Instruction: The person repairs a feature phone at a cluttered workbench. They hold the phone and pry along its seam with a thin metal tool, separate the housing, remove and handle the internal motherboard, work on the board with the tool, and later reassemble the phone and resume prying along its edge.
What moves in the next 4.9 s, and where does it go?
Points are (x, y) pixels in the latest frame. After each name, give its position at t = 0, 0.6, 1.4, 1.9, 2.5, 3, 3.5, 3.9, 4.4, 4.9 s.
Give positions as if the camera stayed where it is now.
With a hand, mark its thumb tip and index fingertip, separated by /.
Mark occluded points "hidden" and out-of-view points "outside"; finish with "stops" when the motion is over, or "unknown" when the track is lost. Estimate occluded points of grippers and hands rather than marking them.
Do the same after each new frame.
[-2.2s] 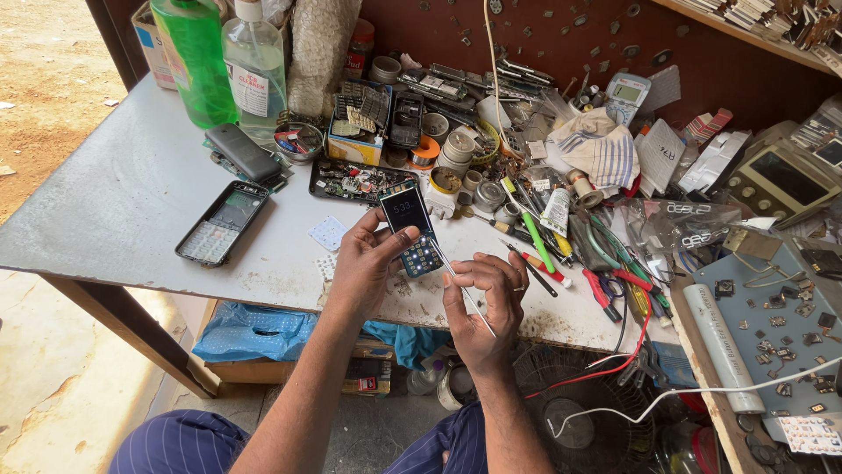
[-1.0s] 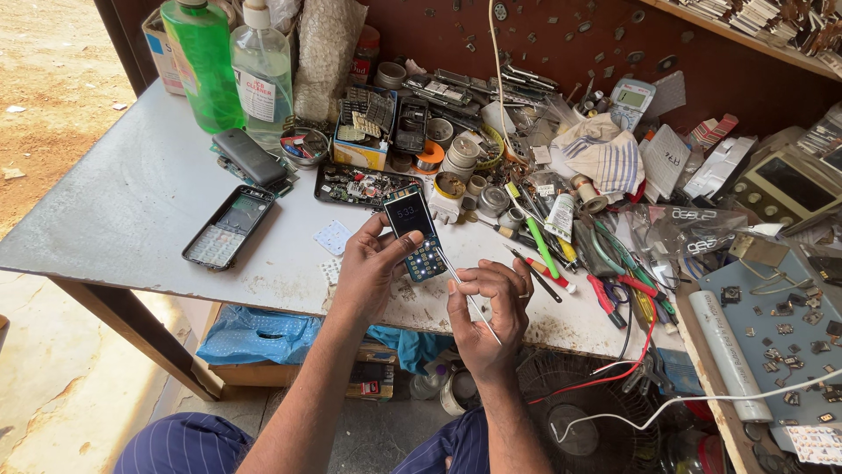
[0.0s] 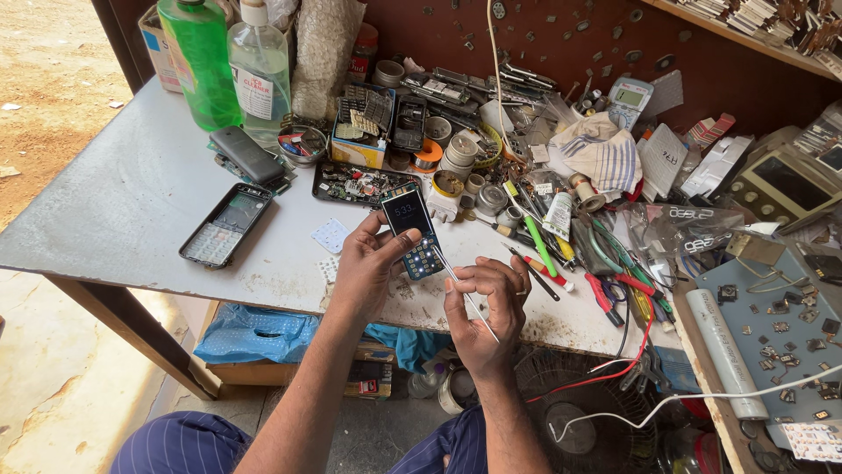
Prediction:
right hand: (449, 284)/(461, 288) (449, 284)/(461, 288) (445, 281)/(457, 284) (446, 282)/(459, 286) (450, 284)/(462, 289) (448, 282)/(460, 286) (445, 287)/(458, 291) (442, 285)/(454, 288) (430, 284)/(443, 286) (431, 283)/(441, 285)

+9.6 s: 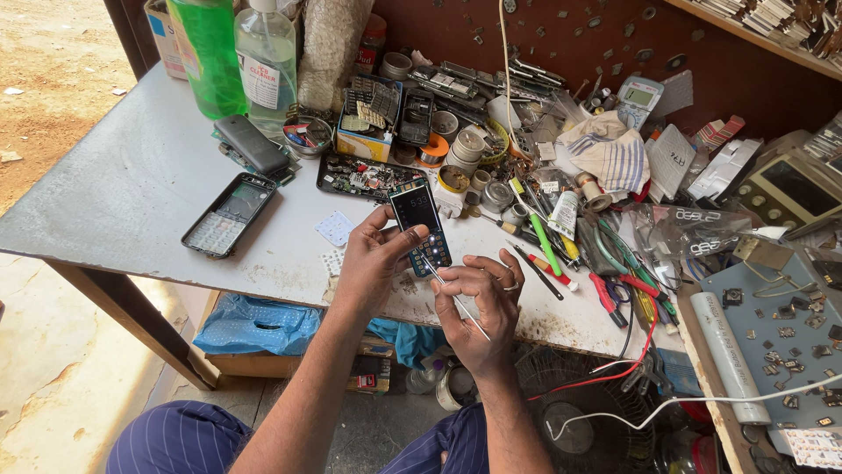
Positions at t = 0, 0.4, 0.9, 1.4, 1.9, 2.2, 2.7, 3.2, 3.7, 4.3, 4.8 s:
right hand: (434, 287)/(448, 288) (434, 284)/(445, 287) (451, 285)/(462, 289) (451, 283)/(463, 288) (452, 284)/(463, 288) (452, 283)/(464, 288) (438, 287)/(451, 292) (451, 284)/(463, 291) (442, 284)/(454, 286) (443, 283)/(456, 284) (440, 289)/(452, 293)

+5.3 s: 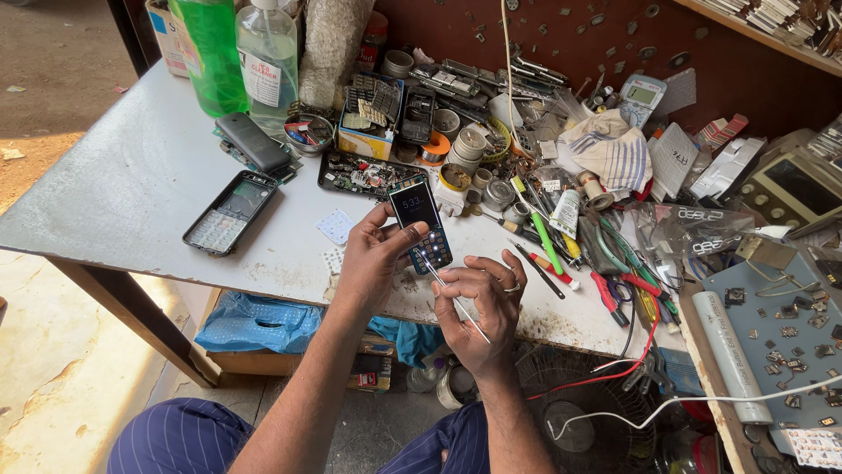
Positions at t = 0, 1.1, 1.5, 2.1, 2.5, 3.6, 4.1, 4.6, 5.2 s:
right hand: (436, 287)/(448, 290) (443, 284)/(456, 287) (440, 286)/(452, 290) (433, 285)/(445, 289) (434, 291)/(445, 294) (452, 283)/(464, 288) stops

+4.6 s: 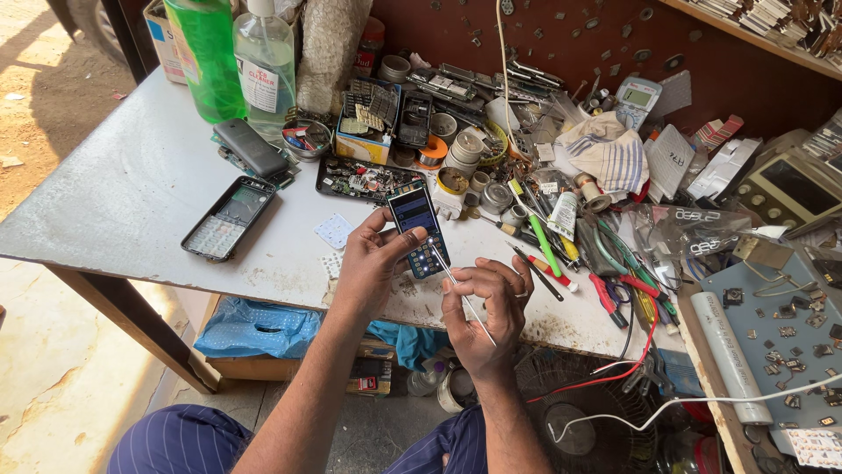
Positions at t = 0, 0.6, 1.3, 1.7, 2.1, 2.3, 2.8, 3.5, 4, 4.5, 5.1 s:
thin silver metal tweezers: (464, 296) (464, 298) (467, 294) (470, 293) (458, 302) (463, 300) (466, 297) (469, 295) (471, 296) (540, 275) (523, 262)
right hand: (447, 286)/(460, 290) (447, 286)/(460, 290) (446, 284)/(460, 288) (452, 281)/(465, 286) (435, 287)/(449, 290) (444, 285)/(456, 290) (450, 285)/(461, 292) (450, 283)/(463, 288) (455, 286)/(466, 291) (522, 277)/(524, 260) (515, 264)/(515, 252)

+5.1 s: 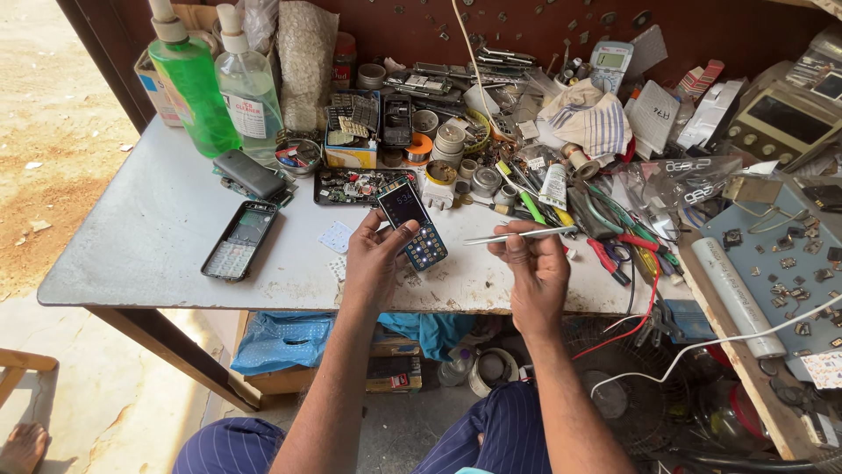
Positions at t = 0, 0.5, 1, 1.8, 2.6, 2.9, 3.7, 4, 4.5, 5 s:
black feature phone with exposed keypad board: (413, 226) (413, 227) (412, 224) (419, 223) (421, 222) (429, 230) (440, 230) (409, 224) (414, 234) (426, 237)
thin silver metal tweezers: (521, 236) (506, 236) (515, 241) (474, 222) (518, 249) stops
left hand: (413, 223)/(406, 210) (416, 234)/(399, 206) (414, 244)/(368, 193) (407, 231)/(378, 195) (420, 243)/(389, 189) (424, 255)/(400, 192) (435, 240)/(427, 217) (396, 217)/(408, 214) (396, 221)/(412, 225) (411, 230)/(420, 241)
right hand: (514, 240)/(513, 228) (495, 242)/(505, 231) (498, 246)/(506, 239) (477, 243)/(485, 229) (455, 226)/(446, 207) (450, 236)/(441, 220) (451, 230)/(448, 230) (418, 273)/(426, 222) (406, 281)/(436, 220) (416, 279)/(445, 229)

